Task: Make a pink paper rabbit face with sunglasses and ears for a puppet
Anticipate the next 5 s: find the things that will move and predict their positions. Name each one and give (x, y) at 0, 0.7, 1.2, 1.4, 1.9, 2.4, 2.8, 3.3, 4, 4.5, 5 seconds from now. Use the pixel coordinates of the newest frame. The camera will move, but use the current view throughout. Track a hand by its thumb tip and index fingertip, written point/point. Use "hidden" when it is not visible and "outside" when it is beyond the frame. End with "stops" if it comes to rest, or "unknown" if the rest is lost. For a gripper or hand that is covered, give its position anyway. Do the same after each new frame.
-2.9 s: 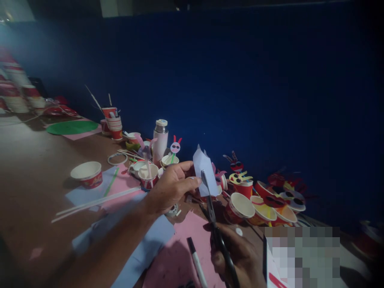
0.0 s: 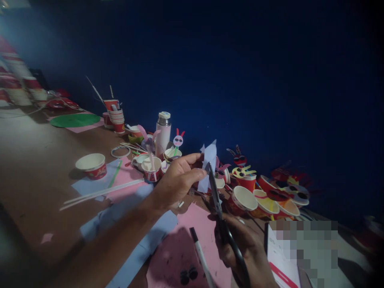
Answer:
black-handled scissors: (218, 210) (219, 214) (219, 215) (219, 214) (219, 214) (219, 215) (220, 216) (225, 220) (226, 221) hidden hidden
light blue paper sheet with jagged edges: (209, 165) (210, 168) (212, 169) (212, 169) (211, 170) (212, 172) (212, 173) (212, 176) (230, 197) (221, 181) (242, 210)
small light blue paper cutout: hidden hidden hidden hidden hidden hidden hidden hidden (190, 186) (199, 194) hidden
left hand: (212, 174)/(219, 161) (212, 178)/(219, 168) (213, 179)/(221, 170) (212, 178)/(221, 169) (209, 180)/(221, 169) (205, 180)/(215, 171) (202, 181)/(211, 172) (200, 183)/(209, 173) (206, 175)/(205, 171) (215, 184)/(213, 182) (236, 216)/(232, 215)
right hand: (216, 243)/(209, 218) (216, 246)/(210, 217) (214, 247)/(212, 218) (214, 246)/(211, 220) (217, 245)/(211, 221) (217, 249)/(211, 224) (219, 253)/(212, 226) (225, 257)/(214, 230) (225, 248)/(214, 222) unknown

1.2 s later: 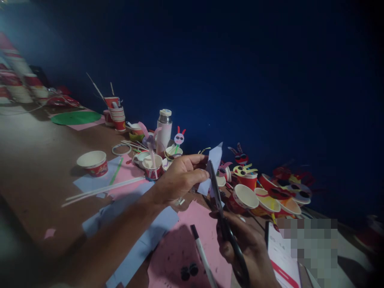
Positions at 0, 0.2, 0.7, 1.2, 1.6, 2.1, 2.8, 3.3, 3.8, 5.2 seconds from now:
black-handled scissors: (220, 212) (220, 211) (220, 212) (221, 212) (222, 213) (226, 217) (228, 218) hidden hidden (265, 190)
light blue paper sheet with jagged edges: (214, 166) (214, 167) (213, 168) (214, 170) (214, 171) (214, 174) (232, 194) (223, 178) (244, 207) (244, 220)
small light blue paper cutout: hidden hidden hidden hidden hidden hidden (192, 183) (201, 191) hidden (222, 206)
left hand: (215, 176)/(223, 167) (214, 175)/(224, 167) (210, 177)/(223, 166) (207, 177)/(217, 168) (204, 178)/(213, 170) (201, 180)/(210, 171) (208, 172)/(207, 169) (217, 181)/(214, 179) (238, 213)/(234, 213) (236, 213)/(230, 211)
right hand: (215, 244)/(213, 216) (215, 243)/(212, 217) (218, 242)/(212, 219) (218, 246)/(213, 221) (220, 250)/(213, 224) (226, 254)/(216, 227) (226, 245)/(216, 219) unknown

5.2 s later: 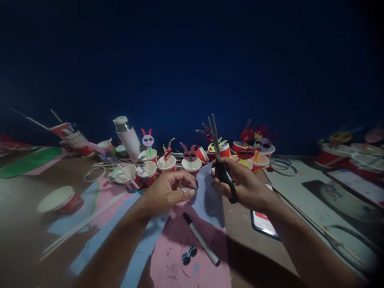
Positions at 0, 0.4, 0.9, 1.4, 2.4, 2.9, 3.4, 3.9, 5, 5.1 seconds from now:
black-handled scissors: (219, 160) (225, 156) (223, 160) (242, 149) (201, 193) (200, 194) (199, 193) (200, 193) (232, 154) (229, 157)
light blue paper sheet with jagged edges: (209, 194) (212, 190) (213, 193) (201, 172) (161, 149) (160, 150) (160, 150) (159, 150) (195, 155) (197, 153)
left hand: (198, 192)/(194, 192) (194, 187)/(191, 186) (203, 193)/(196, 198) (192, 179)/(183, 183) (161, 156)/(158, 164) (160, 157)/(157, 164) (160, 157)/(161, 161) (160, 157)/(160, 161) (194, 171)/(190, 178) (197, 173)/(193, 180)
right hand: (213, 184)/(213, 173) (219, 180)/(217, 168) (220, 183)/(216, 169) (223, 168)/(224, 151) (206, 221)/(197, 198) (203, 217)/(196, 204) (202, 216)/(195, 203) (202, 217)/(196, 204) (212, 168)/(213, 175) (212, 168)/(211, 170)

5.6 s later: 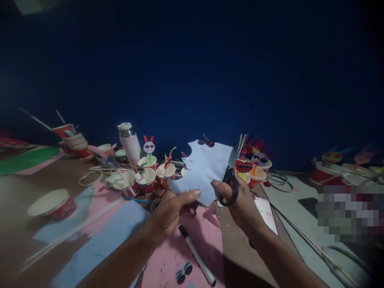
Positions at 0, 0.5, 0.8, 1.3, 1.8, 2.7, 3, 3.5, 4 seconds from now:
black-handled scissors: (231, 170) (225, 170) (211, 183) (198, 200) stops
light blue paper sheet with jagged edges: (204, 170) (197, 175) (170, 167) (154, 160) (160, 163) (163, 164) (163, 165) (163, 165) (174, 167)
left hand: (201, 192)/(198, 197) (201, 204)/(196, 208) (178, 175)/(168, 187) (162, 167)/(147, 180) (167, 170)/(157, 178) (170, 172)/(161, 182) (170, 172)/(162, 178) (170, 171)/(164, 175) (185, 177)/(187, 190)
right hand: (212, 181)/(213, 174) (211, 186)/(210, 176) (205, 201)/(200, 191) (197, 227)/(190, 208) (195, 225)/(191, 209) (198, 222)/(197, 214) (197, 220)/(193, 211) (195, 218)/(192, 210) (193, 218)/(186, 203)

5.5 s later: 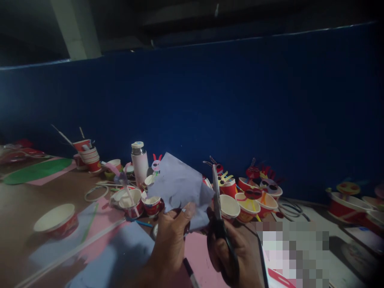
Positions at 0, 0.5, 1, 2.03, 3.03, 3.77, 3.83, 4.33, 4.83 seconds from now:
black-handled scissors: (218, 218) (229, 203) (262, 198) (258, 199) (255, 206) (241, 212) (239, 212) (204, 225) (202, 246)
light blue paper sheet with jagged edges: (180, 186) (200, 212) (226, 191) (229, 183) (231, 188) (220, 195) (216, 196) (135, 173) (138, 184)
small light blue paper cutout: hidden hidden hidden (211, 227) hidden (198, 218) (199, 217) (128, 195) (132, 192)
left hand: (198, 204)/(198, 214) (200, 232)/(199, 232) (192, 203)/(195, 196) (213, 230)/(216, 215) unknown
right hand: (217, 238)/(206, 233) (218, 220)/(218, 215) (237, 203)/(241, 200) (234, 201)/(240, 204) (228, 208)/(236, 208) (217, 219)/(223, 215) (216, 220)/(221, 218) (198, 244)/(196, 226) (216, 254)/(209, 247)

